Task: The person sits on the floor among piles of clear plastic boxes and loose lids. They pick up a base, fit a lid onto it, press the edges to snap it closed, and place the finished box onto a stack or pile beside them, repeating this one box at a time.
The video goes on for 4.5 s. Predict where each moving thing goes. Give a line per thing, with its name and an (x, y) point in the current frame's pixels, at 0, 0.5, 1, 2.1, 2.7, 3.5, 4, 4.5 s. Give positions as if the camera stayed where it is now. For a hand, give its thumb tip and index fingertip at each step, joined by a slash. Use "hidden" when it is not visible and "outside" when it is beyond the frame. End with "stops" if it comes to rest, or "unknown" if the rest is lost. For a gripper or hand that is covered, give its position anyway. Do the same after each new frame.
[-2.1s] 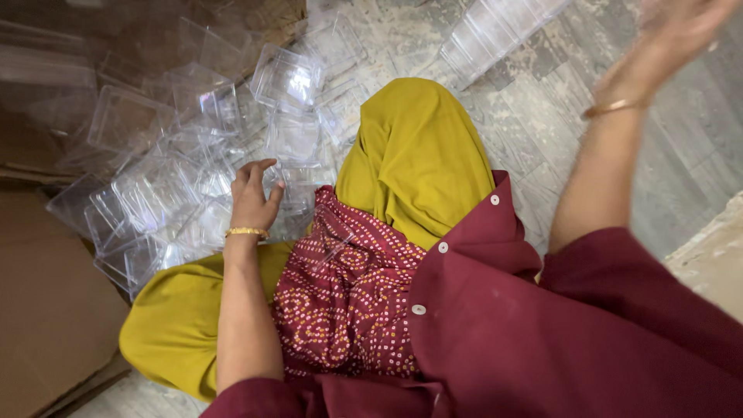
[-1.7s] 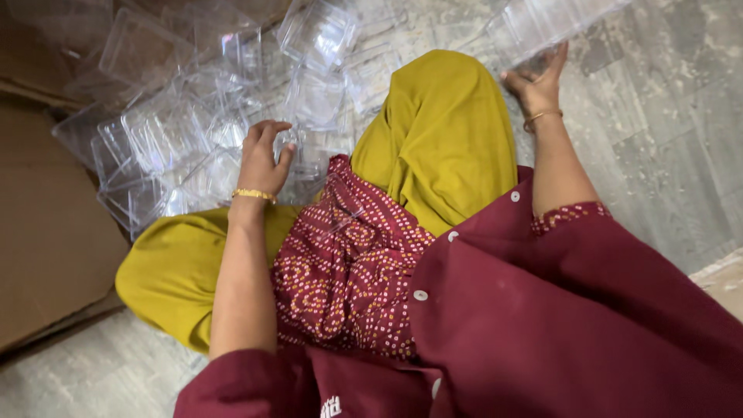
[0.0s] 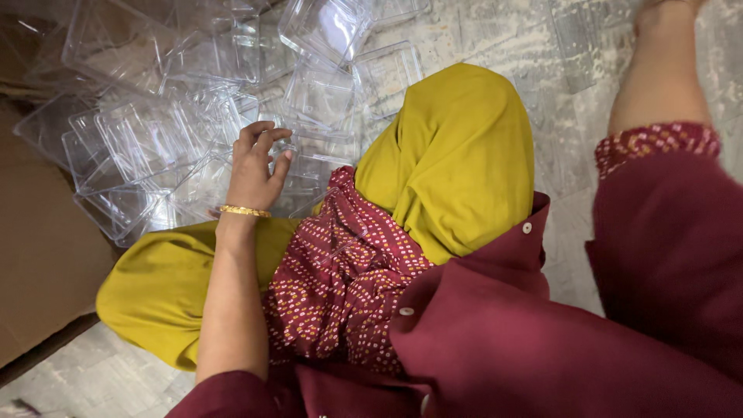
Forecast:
clear plastic box base: hidden hidden hidden (121, 257) (214, 296) (230, 266) (247, 244) (540, 87)
clear plastic lid: hidden hidden hidden (236, 241) (238, 304) (212, 319) (252, 264) (555, 86)
left hand: (287, 154)/(287, 132) (282, 170)/(279, 146) (251, 163)/(244, 147) (124, 202)/(131, 158) (220, 229)/(260, 191) (235, 209)/(268, 172) (237, 189)/(268, 157) (228, 155)/(233, 139)

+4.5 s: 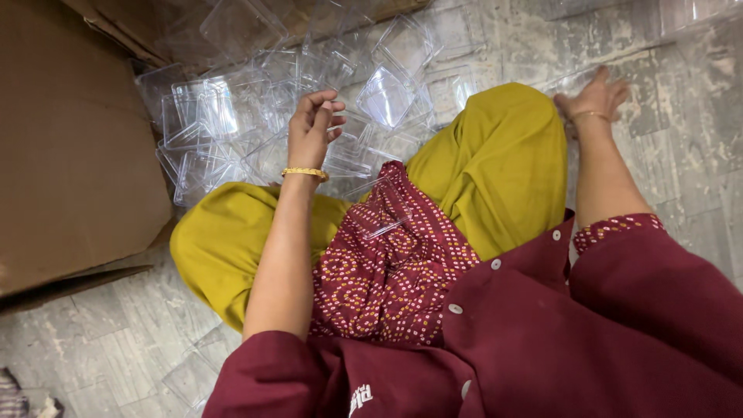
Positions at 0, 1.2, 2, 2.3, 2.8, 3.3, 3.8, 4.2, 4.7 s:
clear plastic box base: hidden (310, 124) (362, 134) (261, 192) (184, 385) stops
clear plastic lid: hidden (366, 137) (407, 127) (450, 84) (440, 101) (384, 152) (381, 140) (362, 142) (367, 144)
left hand: (328, 104)/(332, 94) (261, 103)/(309, 85) (366, 172)/(344, 101) (264, 224)/(257, 154) (235, 395)/(210, 379) (327, 109)/(323, 95) (314, 111)/(345, 102) (333, 117)/(360, 113) (339, 117)/(361, 115)
right hand: (553, 91)/(611, 55) (354, 155)/(353, 117) (402, 155)/(411, 87) (448, 89)/(474, 32) (410, 89)/(420, 100) (401, 145)/(379, 139) (390, 186)/(373, 95) (376, 187)/(361, 92) (376, 190)/(361, 98)

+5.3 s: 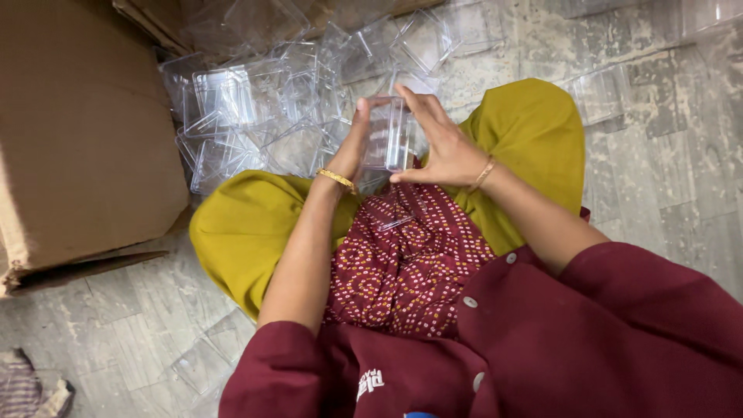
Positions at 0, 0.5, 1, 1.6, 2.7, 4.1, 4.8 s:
clear plastic lid: (401, 134) (645, 85) (629, 83) (648, 84) (648, 84) hidden hidden
clear plastic box base: (384, 134) (626, 88) (615, 85) (627, 90) (627, 90) hidden hidden
clear plastic box base: hidden hidden (334, 115) (331, 109) (366, 133) (653, 69) (662, 73)
clear plastic lid: hidden hidden hidden (434, 94) (382, 134) (675, 64) (687, 65)
clear plastic box base: hidden hidden hidden hidden hidden (319, 42) (316, 72)
left hand: (361, 102)/(386, 101) (287, 91)/(287, 47) (299, 99)/(291, 84) (274, 100)/(313, 75) (355, 111)/(378, 105) (283, 32)/(288, 18) (247, 90)/(289, 61)
right hand: (398, 177)/(405, 82) (604, 97)/(669, 55) (595, 95)/(647, 57) (433, 92)/(450, 80) (388, 180)/(387, 86) (625, 89)/(682, 47) (435, 66)/(435, 55)

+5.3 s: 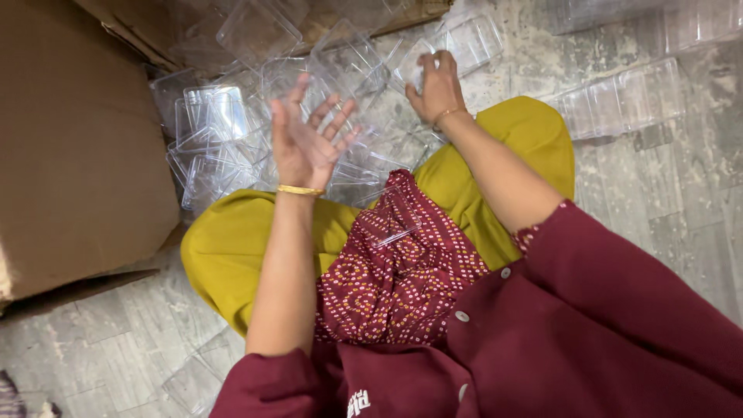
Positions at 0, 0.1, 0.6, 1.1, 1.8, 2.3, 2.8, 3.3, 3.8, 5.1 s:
clear plastic box base: (319, 116) (330, 122) (359, 127) (359, 141) (365, 145) (407, 144) (569, 99) (677, 80) (698, 80) hidden
clear plastic lid: (416, 64) (411, 62) (390, 121) (375, 143) (382, 145) (421, 139) (583, 97) (694, 79) (722, 76) hidden
clear plastic lid: (476, 42) (476, 42) (476, 42) (476, 42) (476, 42) (476, 42) (476, 42) (476, 42) (476, 42) (389, 120)
left hand: (275, 107)/(305, 77) (288, 107)/(319, 83) (325, 105)/(358, 104) (342, 116)/(368, 114) (346, 117)/(374, 112) (392, 155)/(394, 135) (358, 130)/(354, 131) (369, 133)/(369, 125) (372, 125)/(369, 135) (328, 94)/(353, 87)
right hand: (405, 88)/(416, 52) (401, 86)/(411, 35) (388, 166)/(399, 71) (384, 188)/(377, 98) (388, 187)/(392, 97) (408, 175)/(431, 103) (524, 119)/(578, 57) (646, 101)/(711, 63) (583, 59)/(619, 28) (397, 135)/(405, 113)

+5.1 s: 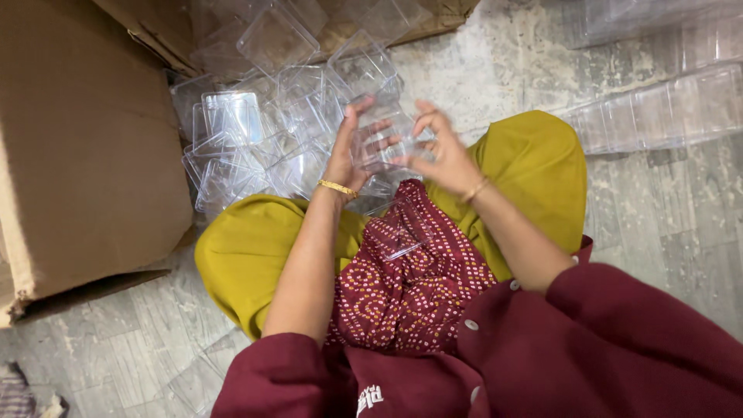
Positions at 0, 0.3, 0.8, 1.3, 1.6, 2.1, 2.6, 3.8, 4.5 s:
clear plastic box base: (377, 134) (387, 150) (386, 157) (385, 157) (386, 155) (386, 162) (458, 139) hidden hidden
clear plastic lid: (406, 137) (415, 147) (446, 136) (402, 159) (410, 157) (404, 159) (473, 136) hidden hidden
clear plastic box base: hidden hidden hidden hidden hidden hidden hidden (359, 101) (379, 156)
clear plastic lid: hidden hidden hidden hidden hidden hidden hidden (521, 100) (428, 118)
left hand: (348, 112)/(372, 103) (358, 124)/(387, 115) (359, 131)/(389, 121) (369, 133)/(396, 125) (370, 132)/(397, 126) (372, 134)/(398, 128) (381, 136)/(394, 119) (369, 118)/(344, 89) (323, 130)/(379, 127)
right hand: (413, 152)/(422, 130) (407, 174)/(425, 125) (424, 177)/(461, 85) (403, 205)/(405, 115) (406, 204)/(413, 112) (401, 207)/(401, 119) (455, 174)/(490, 97) (518, 116)/(528, 96) (446, 123)/(446, 105)

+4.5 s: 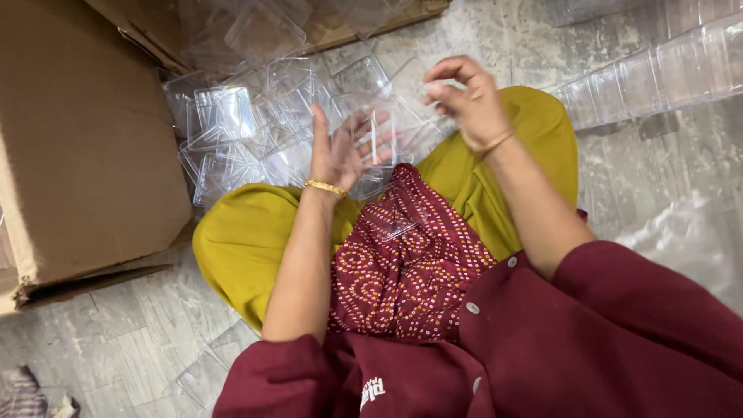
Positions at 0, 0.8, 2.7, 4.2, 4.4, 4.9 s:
clear plastic lid: (416, 91) (389, 137) hidden hidden hidden hidden
clear plastic box base: hidden hidden (333, 120) (365, 137) (362, 137) (369, 139)
left hand: (311, 107)/(369, 105) (348, 113)/(378, 109) (321, 110)/(320, 96) (343, 113)/(370, 112) (342, 113)/(370, 112) (348, 116)/(374, 115)
right hand: (433, 95)/(433, 77) (392, 179)/(385, 89) unknown

